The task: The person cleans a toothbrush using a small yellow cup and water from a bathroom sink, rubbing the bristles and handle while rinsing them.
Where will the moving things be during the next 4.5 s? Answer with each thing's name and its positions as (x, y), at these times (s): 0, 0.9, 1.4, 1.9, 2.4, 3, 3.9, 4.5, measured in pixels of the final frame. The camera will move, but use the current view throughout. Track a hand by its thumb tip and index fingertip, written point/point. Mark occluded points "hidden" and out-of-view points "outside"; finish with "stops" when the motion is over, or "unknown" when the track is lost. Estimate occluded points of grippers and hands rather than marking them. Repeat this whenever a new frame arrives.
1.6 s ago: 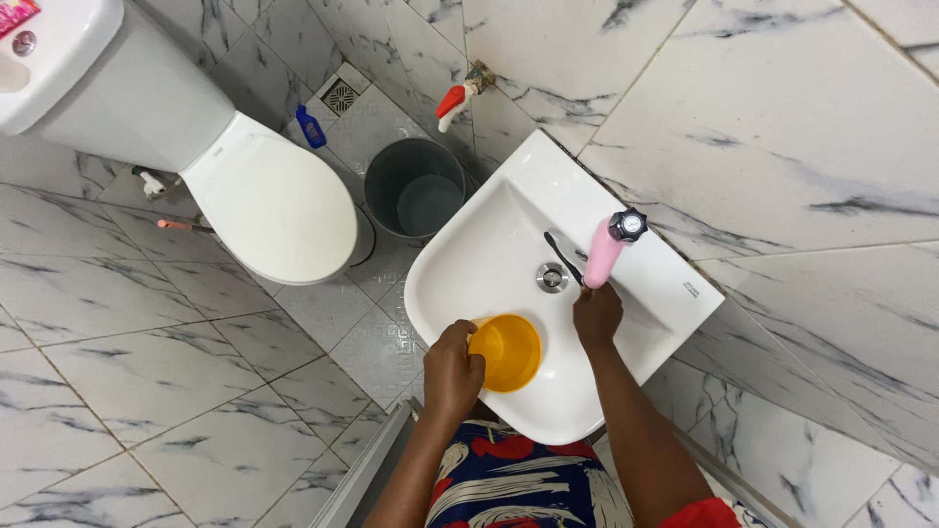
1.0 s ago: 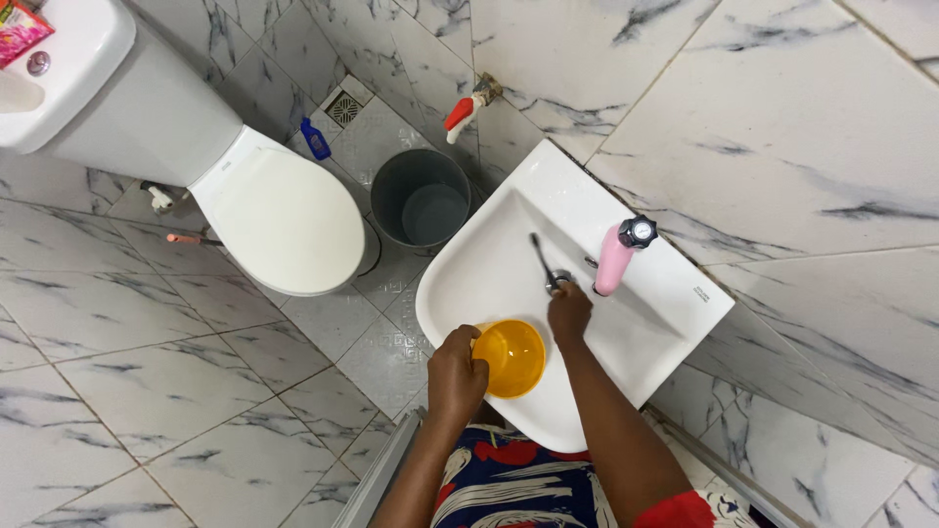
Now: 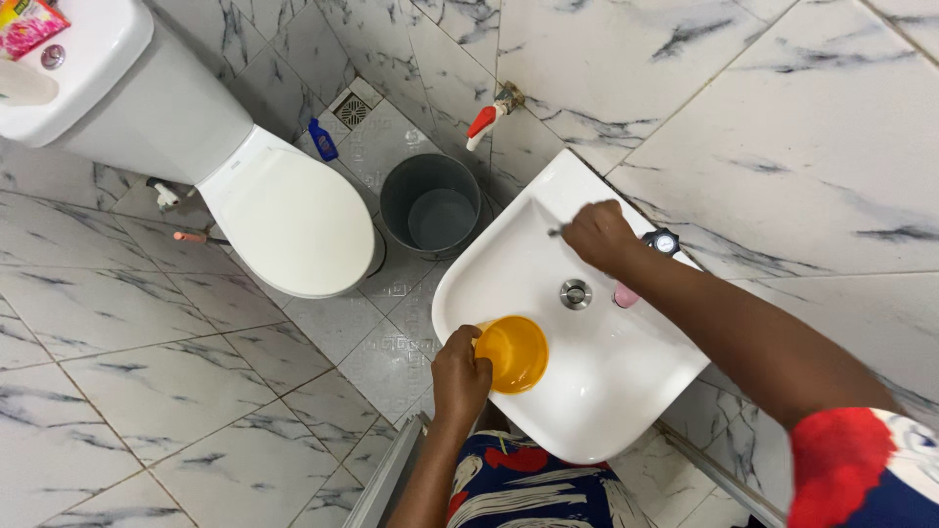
yellow plastic cup: (512, 353) (524, 351) (529, 351) (535, 277) (519, 224) (544, 185) (564, 238) (548, 262)
black toothbrush: (558, 232) (570, 239) (578, 243) (575, 232) (583, 209) (615, 274) (662, 331) (626, 284)
left hand: (477, 358)/(477, 333) (492, 356)/(490, 331) (495, 355)/(498, 326) (510, 278)/(508, 257) (499, 218)/(498, 210) (524, 166)/(526, 157) (545, 223)/(547, 215) (515, 258)/(513, 230)
right hand: (577, 234)/(583, 240) (624, 271)/(617, 261) (603, 236)/(600, 239) (604, 232)/(601, 232) (589, 243)/(588, 210) (616, 316)/(622, 280) (660, 369)/(666, 335) (636, 323)/(636, 285)

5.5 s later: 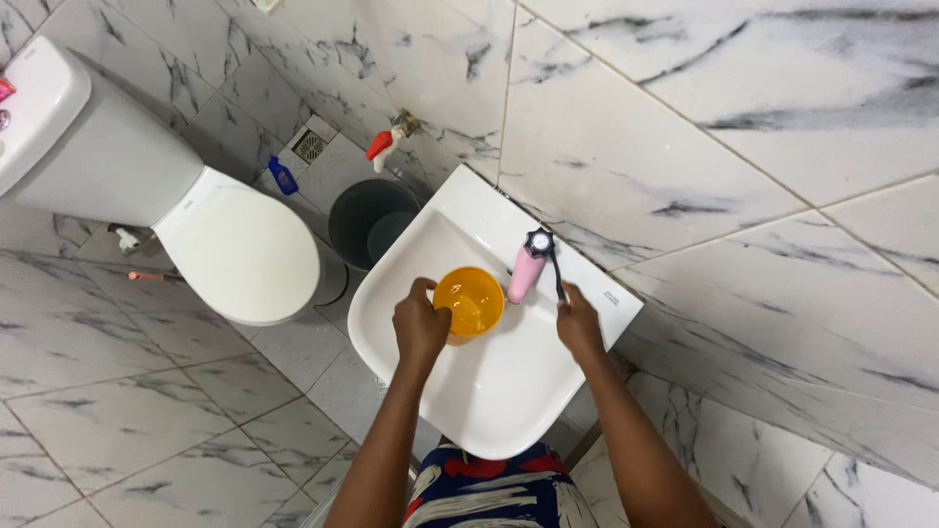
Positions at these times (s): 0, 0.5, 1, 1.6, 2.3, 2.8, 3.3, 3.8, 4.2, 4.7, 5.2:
yellow plastic cup: (468, 302) (498, 359) stops
black toothbrush: (558, 277) (558, 280) (564, 281) (559, 274) (572, 293) (590, 316) (608, 327) (620, 335) (588, 355) (591, 351) (642, 327)
left hand: (440, 310)/(433, 285) (468, 366)/(466, 344) (468, 365)/(457, 341) (501, 389)/(495, 370) (517, 411)/(511, 396) (519, 415)/(514, 402) (522, 424)/(520, 416) (487, 420)/(493, 412) (468, 425)/(474, 416) (494, 443)/(498, 435) (531, 443)/(533, 432)
right hand: (562, 298)/(564, 280) (566, 306)/(568, 284) (571, 307)/(572, 285) (562, 297)/(564, 282) (591, 336)/(583, 297) (607, 340)/(606, 313) (627, 352)/(629, 331) (627, 367)/(629, 348) (606, 382)/(601, 356) (617, 365)/(612, 349) (671, 347)/(666, 346)

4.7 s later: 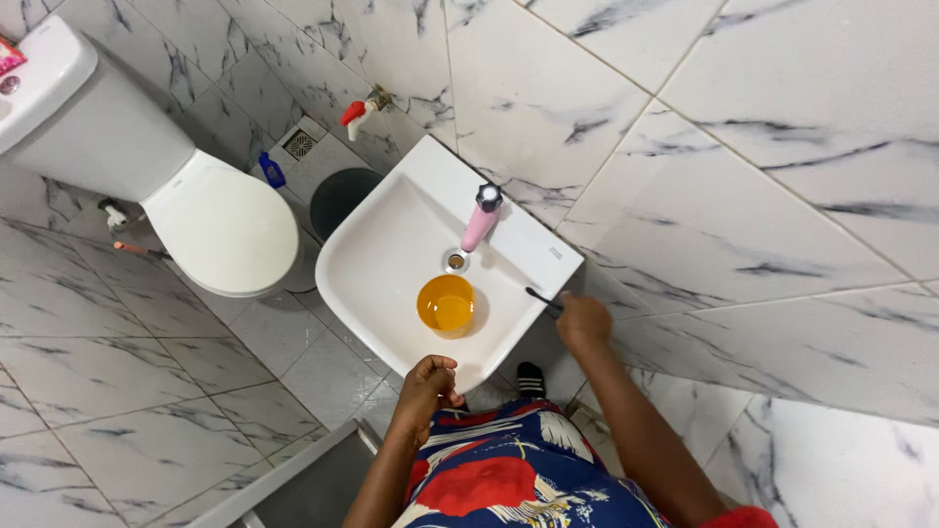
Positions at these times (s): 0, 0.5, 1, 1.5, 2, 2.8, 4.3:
black toothbrush: (550, 302) (599, 282) (593, 273) (593, 279) (581, 276) (576, 310) (514, 393)
left hand: (450, 372)/(454, 367) (484, 371)/(488, 363) (491, 374)/(494, 366) (488, 379)/(490, 371) (485, 374)/(488, 366) (496, 382)/(500, 375) (438, 464)/(443, 453)
right hand: (573, 312)/(570, 300) (626, 299)/(622, 299) (608, 295)/(605, 299) (599, 301)/(601, 301) (594, 302)/(595, 303) (598, 333)/(595, 325) (540, 430)/(525, 384)

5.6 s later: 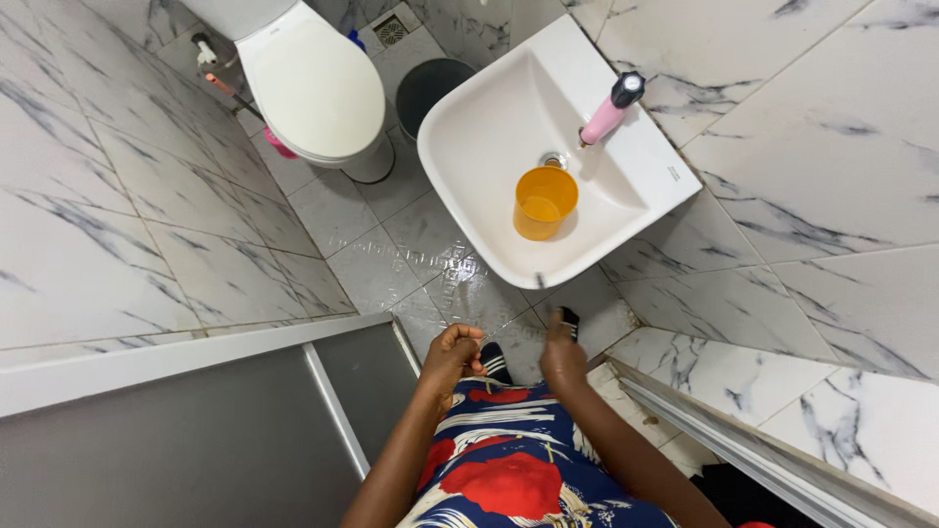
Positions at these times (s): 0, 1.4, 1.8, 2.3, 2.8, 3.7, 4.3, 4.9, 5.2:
black toothbrush: (547, 305) (505, 288) (553, 292) (578, 259) (574, 218) (565, 218) (543, 230) (472, 253) (440, 208)
left hand: (476, 342)/(482, 336) (460, 348)/(467, 341) (462, 340)/(468, 331) (476, 291)/(482, 285) (483, 220)/(489, 218) (471, 157)/(476, 162) (454, 145)/(460, 152) (411, 126)/(414, 135) (409, 139)/(409, 147)
right hand: (556, 348)/(560, 306) (515, 321)/(518, 294) (550, 323)/(557, 302) (578, 291)/(581, 275) (568, 247)/(575, 230) (544, 236)/(558, 232) (515, 240)/(528, 244) (442, 264)/(467, 266) (408, 219)/(433, 221)

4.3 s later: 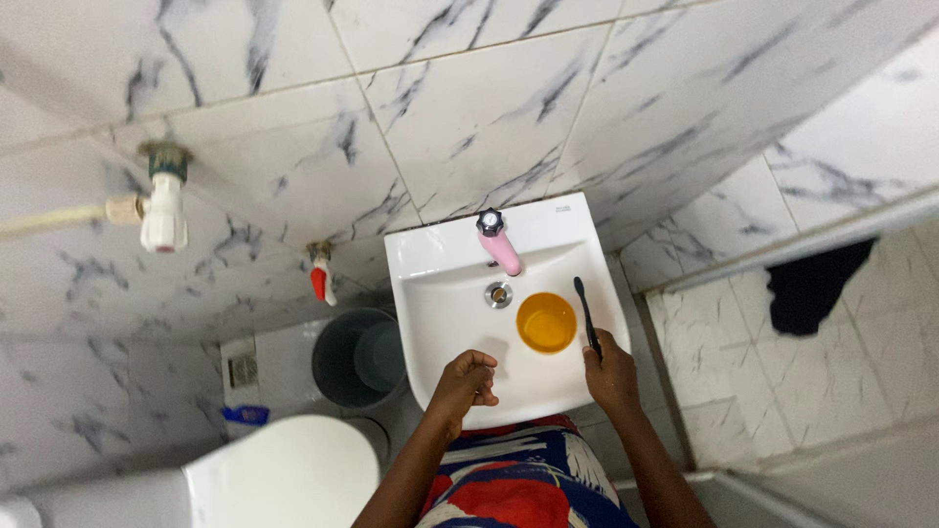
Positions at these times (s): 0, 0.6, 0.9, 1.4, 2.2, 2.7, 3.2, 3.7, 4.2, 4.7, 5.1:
black toothbrush: (587, 317) (570, 383) (518, 394) (525, 401) (517, 386) (505, 380) (496, 389) (493, 403) (513, 405) (521, 407) (551, 394)
left hand: (490, 373)/(494, 366) (450, 400)/(456, 399) (461, 407)/(464, 408) (488, 420)/(491, 419) (493, 422)/(494, 404) (491, 402)/(493, 391) (476, 405)/(487, 393) (471, 413)/(483, 405) (493, 416)/(502, 408) (505, 420)/(510, 413) (530, 408)/(536, 404)
right hand: (588, 348)/(592, 335) (573, 418)/(581, 393) (520, 432)/(526, 405) (530, 439)/(534, 412) (519, 420)/(519, 408) (497, 448)/(499, 433) (523, 472)/(525, 462) (521, 481)/(523, 470) (514, 476)/(515, 466) (504, 478)/(505, 469) (505, 479)/(505, 468)

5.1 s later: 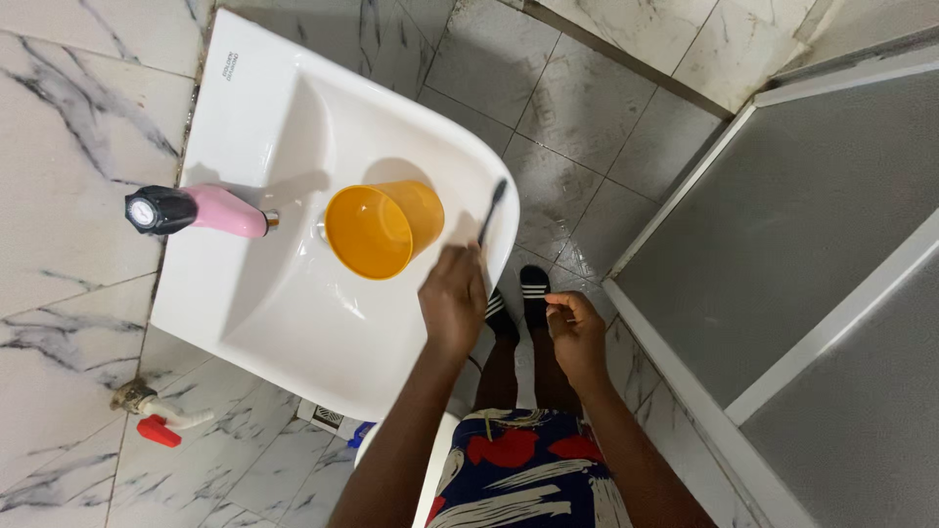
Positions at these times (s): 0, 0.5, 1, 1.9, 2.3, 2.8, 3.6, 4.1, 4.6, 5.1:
yellow plastic cup: (381, 229) (381, 229) (381, 229) (381, 229) (381, 229) (381, 229) (381, 229) (381, 229) (347, 289) (381, 325)
black toothbrush: (486, 223) (543, 267) (529, 248) (525, 236) (527, 228) (528, 229) (524, 288) (509, 287) (502, 318) (505, 373)
left hand: (472, 260)/(476, 250) (528, 317)/(539, 294) (502, 306)/(505, 286) (491, 292)/(501, 279) (499, 292)/(505, 279) (503, 295)/(508, 279) (488, 312)/(497, 295) (455, 337)/(458, 320) (356, 346)/(364, 324) (324, 339)/(338, 323)
right hand: (550, 310)/(545, 300) (539, 291)/(529, 290) (526, 283)/(531, 259) (530, 266)/(526, 244) (533, 260)/(530, 237) (538, 255)/(533, 233) (523, 314)/(521, 296) (500, 320)/(505, 294) (502, 354)/(504, 323) (513, 414)/(514, 384)

